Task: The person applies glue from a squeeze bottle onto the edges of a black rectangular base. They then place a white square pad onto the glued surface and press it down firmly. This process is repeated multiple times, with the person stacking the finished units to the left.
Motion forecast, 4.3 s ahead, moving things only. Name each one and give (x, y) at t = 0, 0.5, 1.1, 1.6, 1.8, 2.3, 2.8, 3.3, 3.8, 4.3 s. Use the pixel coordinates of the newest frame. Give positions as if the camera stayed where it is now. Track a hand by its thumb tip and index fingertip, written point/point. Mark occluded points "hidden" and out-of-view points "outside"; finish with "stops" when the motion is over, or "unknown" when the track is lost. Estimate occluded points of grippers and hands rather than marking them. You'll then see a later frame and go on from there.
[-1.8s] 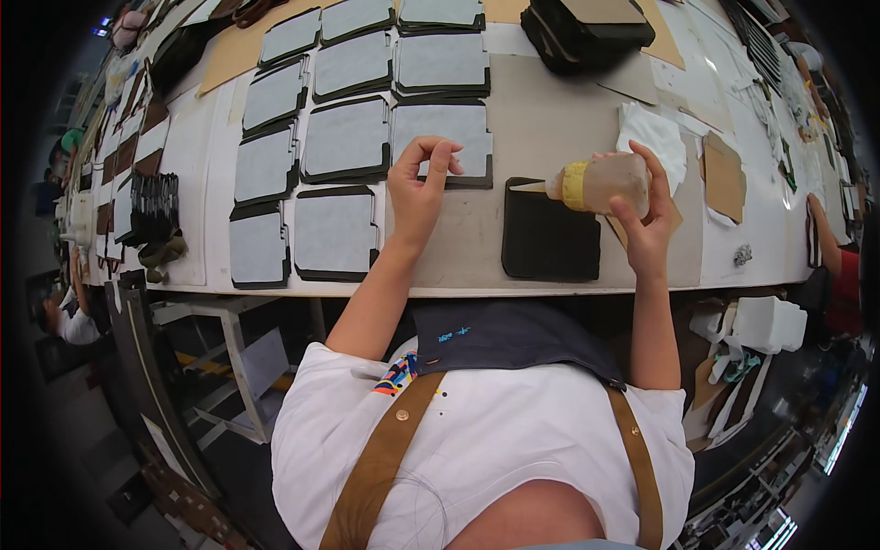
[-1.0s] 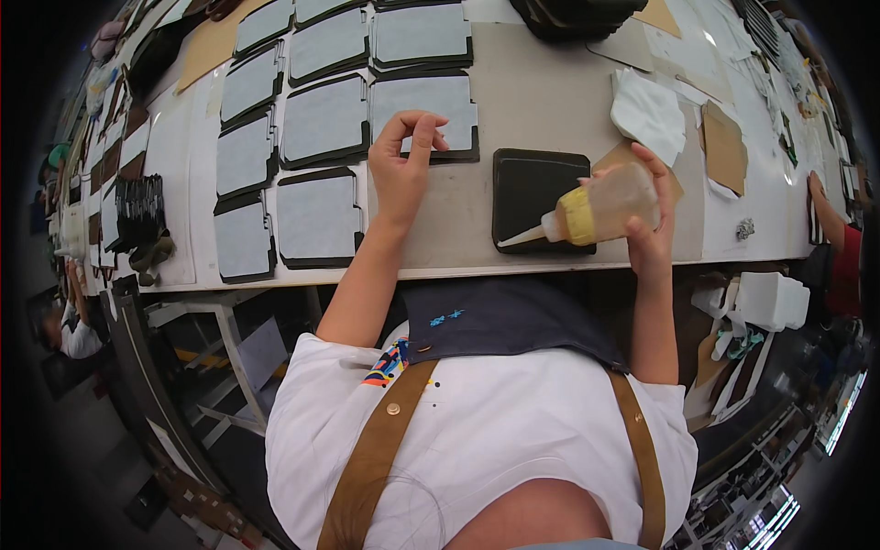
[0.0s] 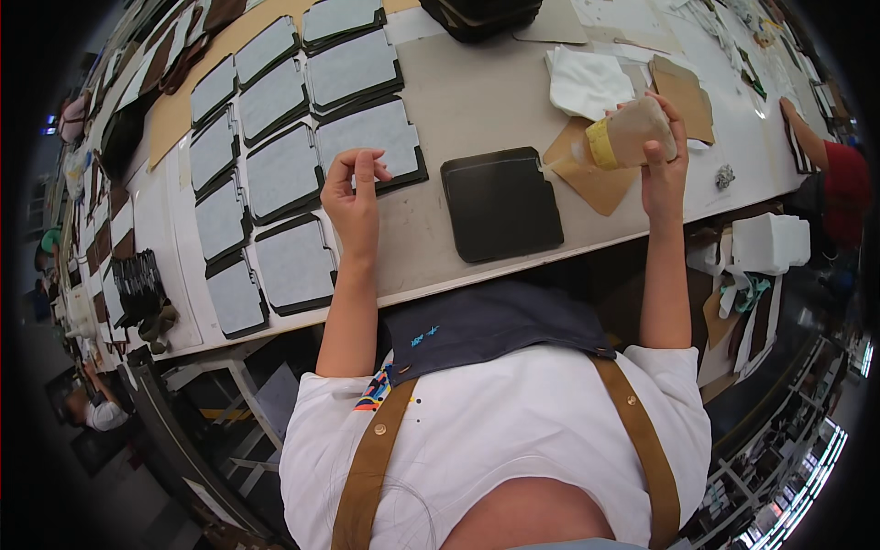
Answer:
glue squeeze bottle with yellow band: (623, 137) (629, 158) (636, 180) (630, 180) (633, 193) (649, 251) (621, 286) (566, 302) (649, 215) (665, 206)
left hand: (364, 154)/(379, 156) (365, 154)/(379, 155) (367, 153)/(379, 156) (366, 152)/(378, 155) (366, 152)/(378, 155) (362, 151)/(377, 152) (364, 149)/(377, 151) (366, 151)/(380, 151) (365, 152)/(380, 152) (366, 152)/(381, 176)
right hand: (647, 142)/(646, 97) (651, 176)/(652, 112) (662, 201)/(658, 128) (658, 204)/(650, 129) (664, 215)/(653, 142) (679, 264)/(681, 234) (614, 302)/(672, 281) (542, 329)/(621, 297) (680, 246)/(674, 213) (620, 125)/(636, 105)

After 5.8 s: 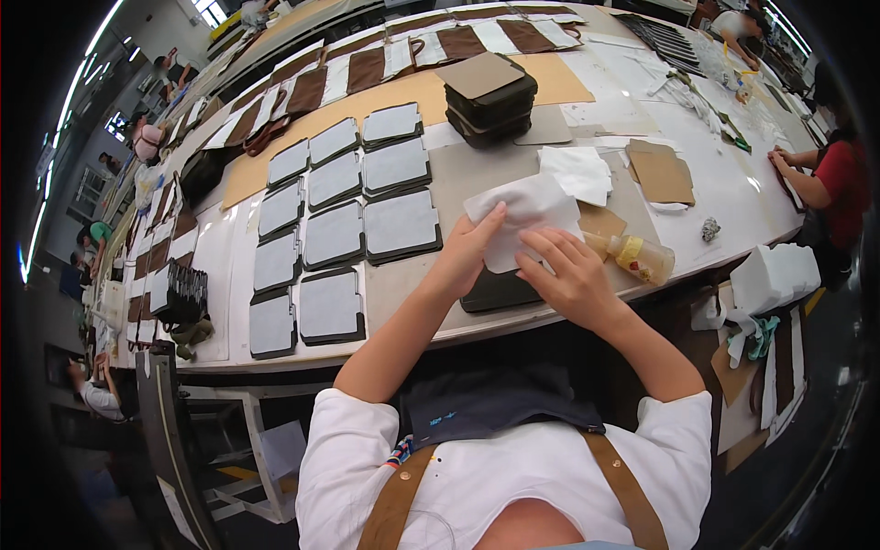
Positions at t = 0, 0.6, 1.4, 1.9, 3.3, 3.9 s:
white square pad: (524, 219) (516, 267) (496, 269) (507, 271) (500, 272) (497, 273)
left hand: (503, 203)/(517, 198) (482, 246)/(487, 240) (475, 283)/(466, 259) (477, 287)/(481, 263) (469, 289)/(467, 265) (467, 294)/(465, 269)
right hand: (532, 269)/(529, 250) (546, 249)/(545, 248) (525, 256)/(535, 256) (539, 262)/(545, 265) (531, 258)/(539, 257) (529, 259)/(526, 245)

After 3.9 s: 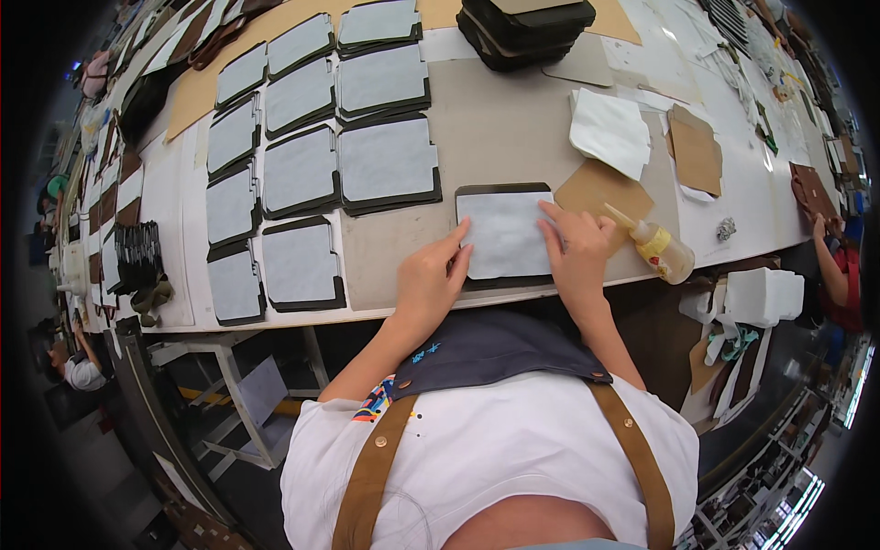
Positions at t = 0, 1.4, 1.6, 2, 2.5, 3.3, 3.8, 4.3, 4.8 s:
left hand: (466, 251)/(466, 221) (464, 256)/(458, 227) (483, 254)/(477, 213) (491, 302)/(495, 225) (466, 310)/(484, 250) (483, 294)/(477, 216) (480, 278)/(471, 208) (472, 287)/(462, 217) (457, 293)/(450, 233)
right hand: (545, 223)/(545, 206) (544, 225)/(548, 201) (550, 223)/(562, 188) (513, 293)/(522, 214) (495, 319)/(490, 240) (485, 305)/(493, 215) (496, 282)/(509, 195) (532, 291)/(565, 212) (531, 299)/(539, 255)

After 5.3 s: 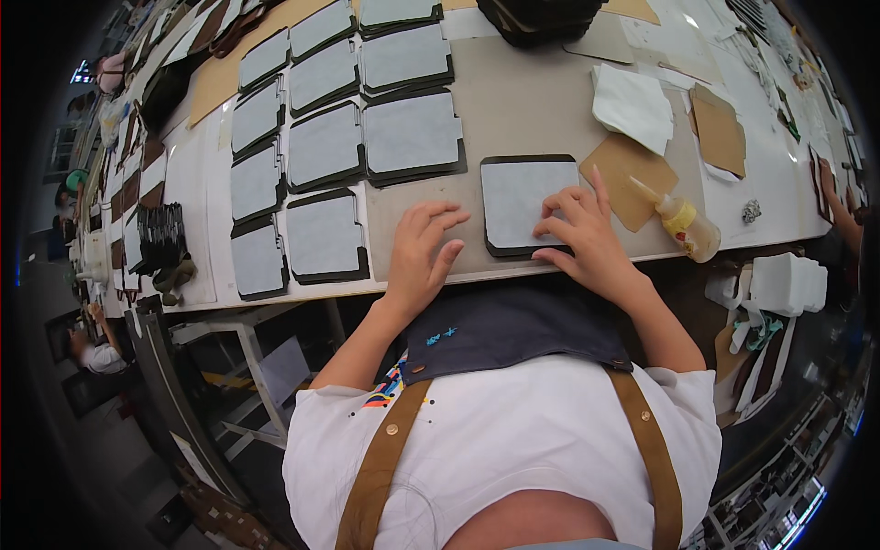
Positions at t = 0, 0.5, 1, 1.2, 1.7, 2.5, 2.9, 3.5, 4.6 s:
glue squeeze bottle with yellow band: (689, 228) (689, 228) (689, 228) (689, 228) (689, 228) (687, 233) (705, 228) (660, 211) (645, 219)
black rectangular base: (532, 203) (532, 203) (532, 203) (532, 202) (498, 178) (324, 78) stops
white square pad: (531, 203) (531, 203) (531, 203) (530, 203) (498, 180) (324, 76) stops
left hand: (466, 240)/(464, 216) (464, 223)/(466, 234) (466, 220)/(469, 231) (466, 220)/(470, 229) (453, 176)/(447, 172) (306, 90)/(300, 86) (383, 123)/(369, 134) (427, 147)/(418, 158) (424, 147)/(416, 156)
right hand: (543, 256)/(546, 236) (513, 262)/(520, 240) (514, 183)/(506, 151) (513, 181)/(507, 158) (554, 152)/(553, 134) (708, 227)/(716, 215) (708, 245)/(722, 219) (664, 228)/(702, 200) (635, 239)/(689, 211)

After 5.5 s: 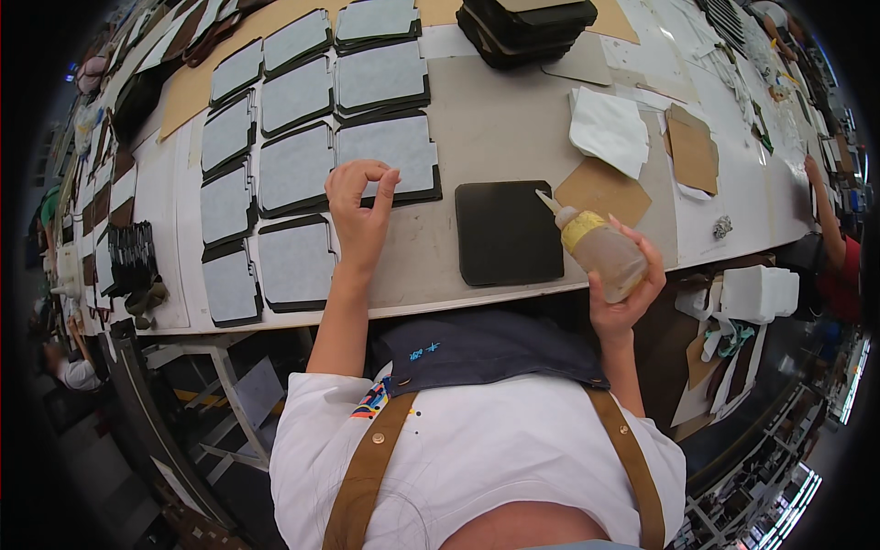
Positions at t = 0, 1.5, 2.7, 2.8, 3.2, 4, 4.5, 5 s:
glue squeeze bottle with yellow band: (601, 250) (550, 182) (640, 189) (642, 190) (638, 186) (644, 214) (647, 233) (641, 233)
right hand: (586, 269)/(644, 241) (566, 199)/(585, 136) (679, 199)/(664, 161) (676, 200)/(670, 162) (654, 195)/(664, 152) (662, 229)/(668, 172) (665, 249)/(668, 188) (659, 248)/(660, 189)

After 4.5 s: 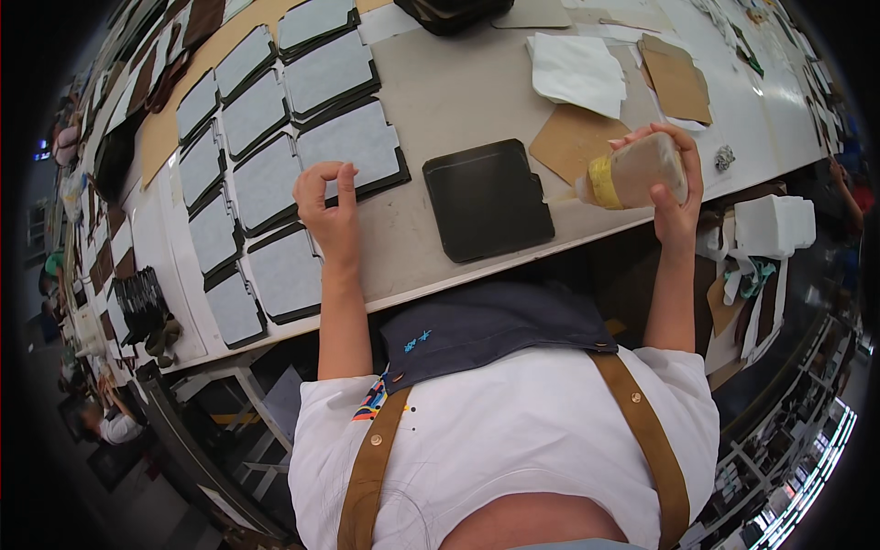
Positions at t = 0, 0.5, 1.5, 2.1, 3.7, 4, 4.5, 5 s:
glue squeeze bottle with yellow band: (633, 175) (626, 177) (623, 281) (573, 297) (607, 182) (650, 173) (666, 177) (666, 177)
left hand: (347, 165)/(347, 175) (347, 165)/(348, 174) (356, 160)/(352, 170) (356, 161)/(354, 170) (358, 165)/(355, 177) (358, 168)/(355, 179) (370, 170)/(366, 182) (557, 110)/(555, 79)
right hand: (656, 190)/(650, 122) (649, 190)/(642, 124) (618, 302)/(673, 268) (550, 320)/(621, 284) (653, 209)/(635, 171) (672, 189)/(680, 177) (559, 100)/(565, 93) (566, 75)/(576, 82)

